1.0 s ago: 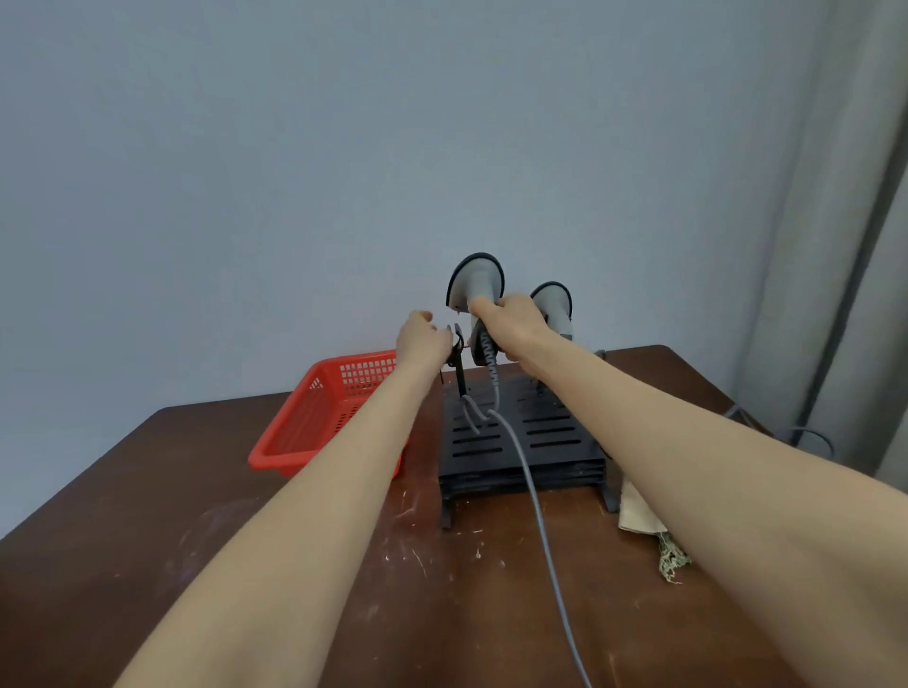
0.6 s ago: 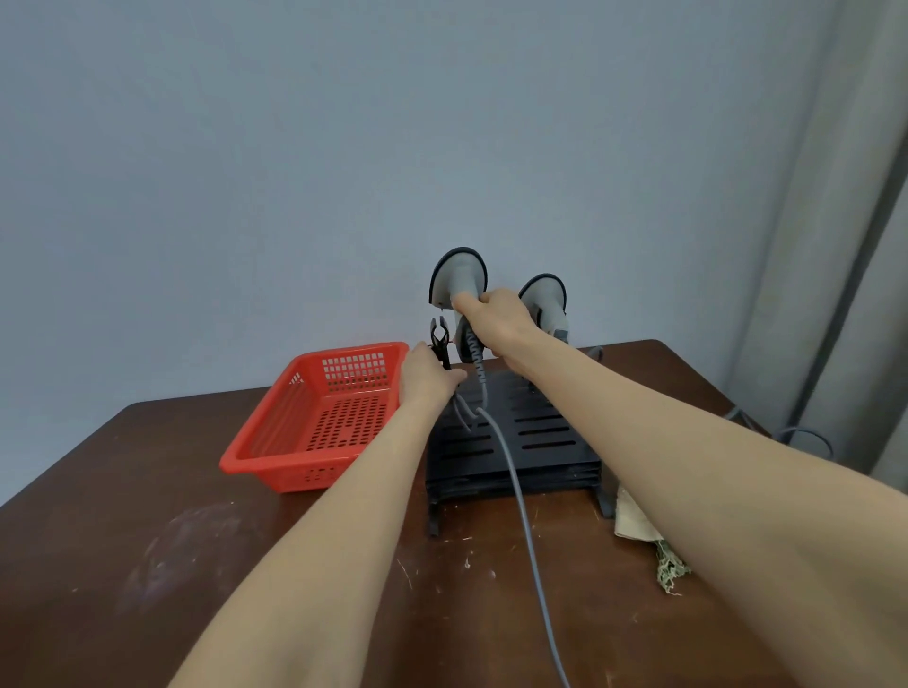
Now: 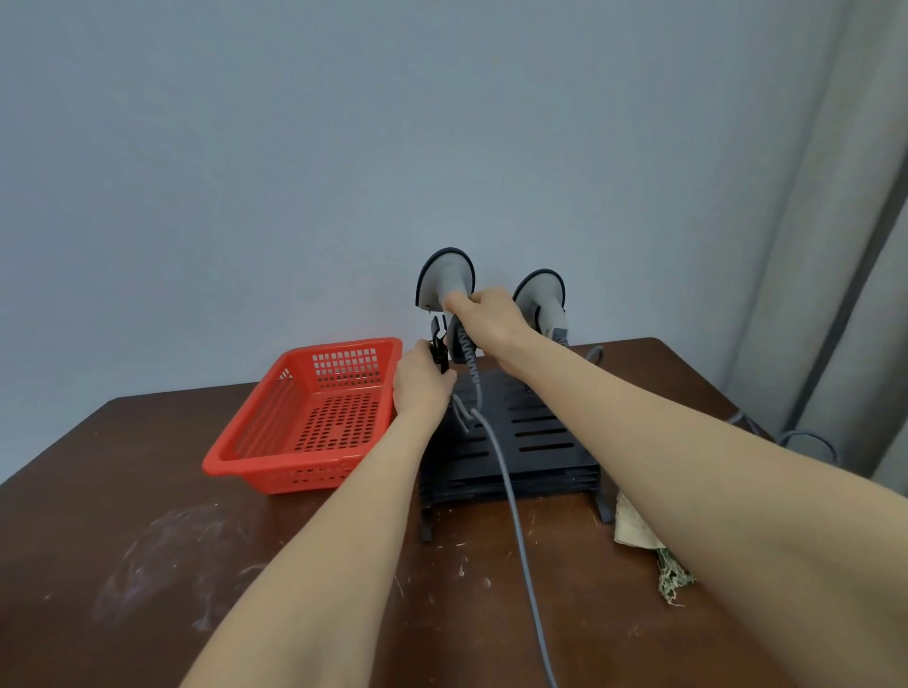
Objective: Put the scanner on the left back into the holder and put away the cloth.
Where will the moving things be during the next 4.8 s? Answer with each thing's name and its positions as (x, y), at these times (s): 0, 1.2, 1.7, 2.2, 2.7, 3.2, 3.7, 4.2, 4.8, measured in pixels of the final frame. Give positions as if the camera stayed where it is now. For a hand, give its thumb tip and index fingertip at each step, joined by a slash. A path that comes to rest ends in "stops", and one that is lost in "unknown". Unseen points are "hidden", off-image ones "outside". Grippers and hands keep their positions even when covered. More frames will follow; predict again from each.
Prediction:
gray corded barcode scanner: (450, 288) (437, 300) (438, 300) (437, 319) (439, 319) (431, 322) (443, 319) (441, 319) hidden
left hand: (449, 367)/(436, 360) (446, 367)/(438, 363) (445, 365)/(439, 362) (440, 362)/(441, 365) (441, 364)/(437, 362) (431, 360)/(428, 361) (443, 316)/(442, 338) (439, 313)/(434, 335) (474, 286)/(464, 269)
right hand: (440, 305)/(449, 323) (431, 310)/(436, 318) (435, 306)/(444, 293) (436, 327)/(443, 331) (437, 325)/(448, 334) (429, 331)/(449, 351) (446, 349)/(450, 360) (438, 340)/(453, 349) (509, 290)/(514, 272)

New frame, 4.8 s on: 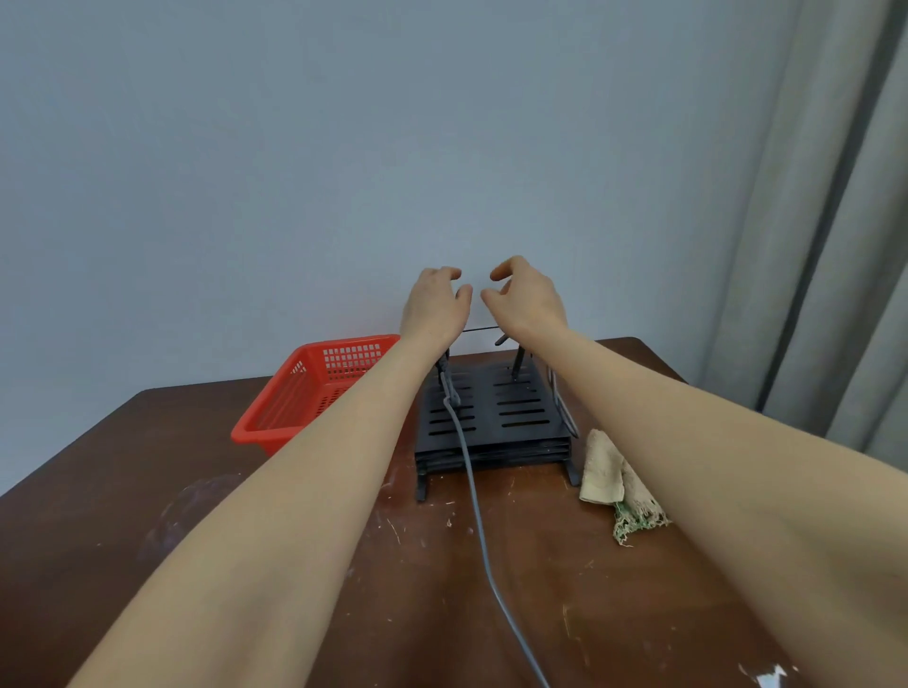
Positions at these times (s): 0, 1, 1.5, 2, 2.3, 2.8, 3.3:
beige frayed cloth: (620, 487) (642, 486) (636, 469) (582, 398) (527, 358) (365, 322) (356, 405)
left hand: (463, 284)/(455, 271) (599, 460)/(621, 459) (630, 422)/(595, 417) (583, 366)/(562, 369) (524, 319)/(521, 332) (351, 326)/(349, 334) (347, 387)/(339, 388)
right hand: (491, 287)/(497, 272) (622, 459)/(647, 453) (635, 442)/(621, 429) (602, 351)/(622, 372) (529, 343)/(532, 340) (380, 331)/(389, 299) (371, 353)/(366, 352)

